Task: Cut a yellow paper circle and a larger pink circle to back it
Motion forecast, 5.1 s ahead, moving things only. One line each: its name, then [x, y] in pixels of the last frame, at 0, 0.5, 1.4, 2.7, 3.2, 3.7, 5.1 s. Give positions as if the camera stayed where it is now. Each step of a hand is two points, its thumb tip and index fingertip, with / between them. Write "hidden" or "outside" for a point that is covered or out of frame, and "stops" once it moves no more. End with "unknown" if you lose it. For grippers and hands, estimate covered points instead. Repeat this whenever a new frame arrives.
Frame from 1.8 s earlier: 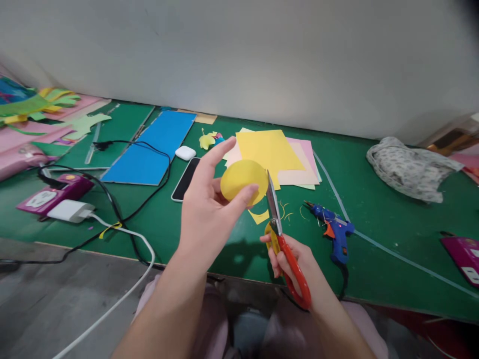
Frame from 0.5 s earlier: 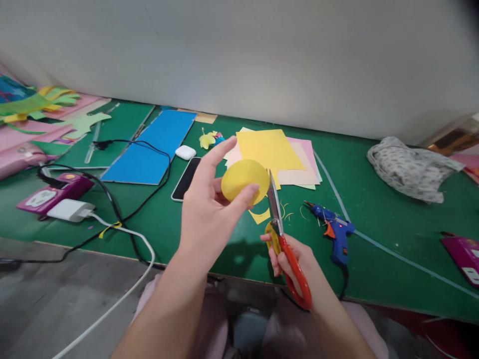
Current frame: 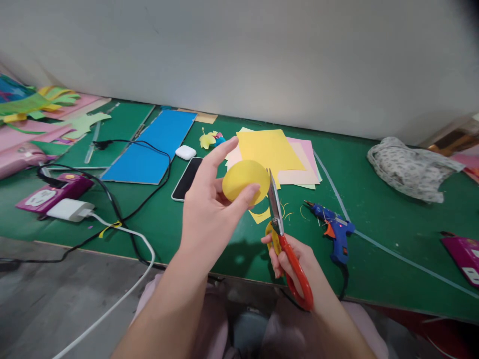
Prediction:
left hand: [255, 187]/[237, 141] [254, 186]/[233, 140] [252, 183]/[230, 138] [250, 182]/[225, 137] [253, 186]/[235, 141] stops

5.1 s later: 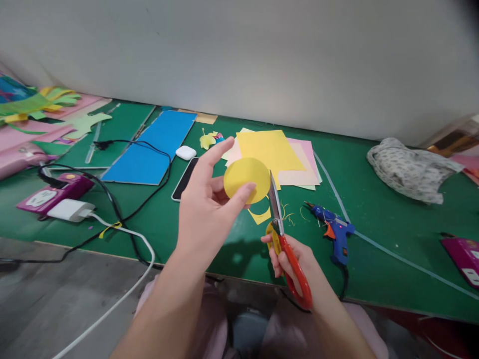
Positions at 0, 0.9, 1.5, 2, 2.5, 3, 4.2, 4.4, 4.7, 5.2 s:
yellow paper circle: [246, 179] [248, 180] [253, 181] [279, 206] [295, 222] [281, 192] [250, 199] [251, 200] [275, 207] [294, 221]
red and yellow scissors: [281, 237] [282, 237] [288, 233] [322, 221] [343, 219] [315, 219] [315, 217] [314, 217] [320, 215] [335, 216]
left hand: [253, 185]/[233, 141] [255, 187]/[235, 143] [259, 182]/[250, 161] [280, 206]/[287, 207] [290, 205]/[292, 187] [287, 192]/[280, 181] [252, 198]/[248, 187] [251, 200]/[247, 198] [264, 207]/[267, 206] [287, 209]/[285, 200]
right hand: [269, 251]/[259, 244] [270, 250]/[259, 242] [287, 241]/[265, 240] [322, 227]/[291, 227] [301, 228]/[304, 217] [307, 229]/[291, 215] [311, 221]/[292, 225] [312, 221]/[291, 225] [309, 223]/[295, 220] [300, 226]/[305, 214]

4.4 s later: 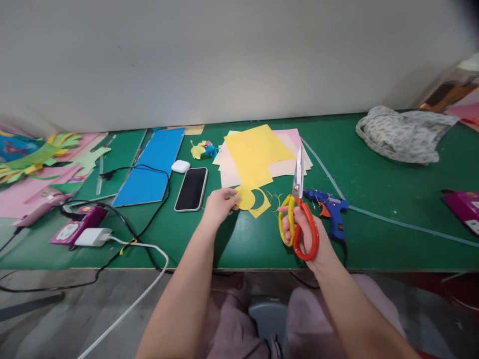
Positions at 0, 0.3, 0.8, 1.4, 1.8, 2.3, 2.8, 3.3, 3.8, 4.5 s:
yellow paper circle: [244, 197] [262, 199] [281, 208] [264, 194] [262, 193] [278, 220] [279, 208] [266, 165] [261, 170] [267, 170]
red and yellow scissors: [298, 200] [302, 198] [317, 196] [308, 196] [296, 203] [307, 200] [314, 198] [303, 202] [289, 211] [291, 212]
left hand: [243, 197]/[240, 196] [253, 201]/[256, 200] [270, 198]/[271, 191] [267, 193]/[263, 188] [266, 194]/[257, 184] [280, 222]/[279, 191] [287, 208]/[277, 190] [278, 165]/[269, 160] [267, 169]/[266, 169] [273, 172]/[271, 172]
right hand: [294, 205]/[281, 212] [291, 208]/[283, 207] [287, 211]/[292, 200] [299, 207]/[286, 197] [283, 210]/[279, 202] [284, 213]/[294, 198] [286, 211]/[297, 199] [289, 211]/[289, 199] [275, 221]/[275, 207] [277, 224]/[275, 209]

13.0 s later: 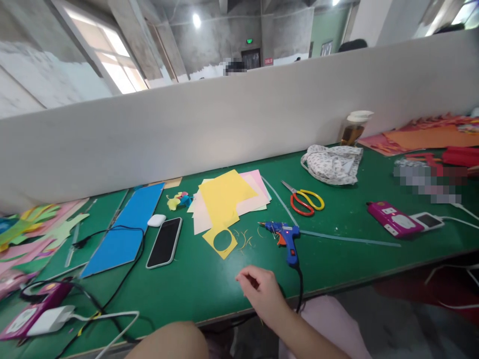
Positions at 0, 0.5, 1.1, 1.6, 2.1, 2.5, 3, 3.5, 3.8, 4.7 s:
pale pink paper sheet: [250, 203] [250, 203] [250, 203] [250, 203] [246, 192] [246, 179] [246, 167] [248, 122] [213, 128] [207, 292]
yellow paper scrap with round hole: [222, 240] [222, 240] [222, 240] [222, 240] [224, 246] [229, 242] [232, 243] [227, 246] [185, 250] [185, 250]
right hand: [240, 275]/[237, 286] [265, 223]/[261, 230] [259, 192]/[262, 191] [257, 192]/[260, 190] [254, 184]/[257, 183] [255, 171]/[259, 169] [265, 155]/[264, 156] [283, 107]/[283, 109] [263, 84]/[261, 92] [254, 291]/[266, 273]

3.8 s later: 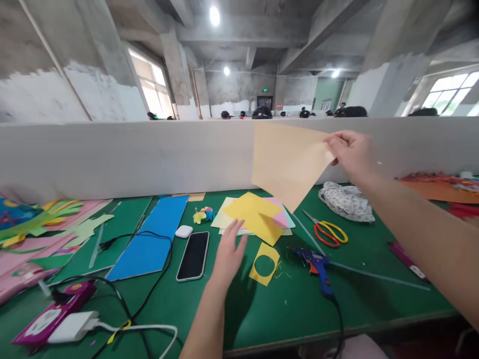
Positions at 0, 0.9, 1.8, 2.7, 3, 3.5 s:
pale pink paper sheet: [288, 162] [243, 314] [235, 331] [233, 327] stops
left hand: [245, 233]/[243, 221] [234, 273]/[230, 252] [254, 282]/[259, 281] [252, 275]/[258, 272] [250, 276]/[257, 270] [246, 278]/[254, 268]
right hand: [327, 139]/[321, 143] [299, 316]/[302, 300] [256, 258]/[256, 253] [256, 265]/[257, 259] [256, 266]/[258, 266] [258, 267]/[258, 269]

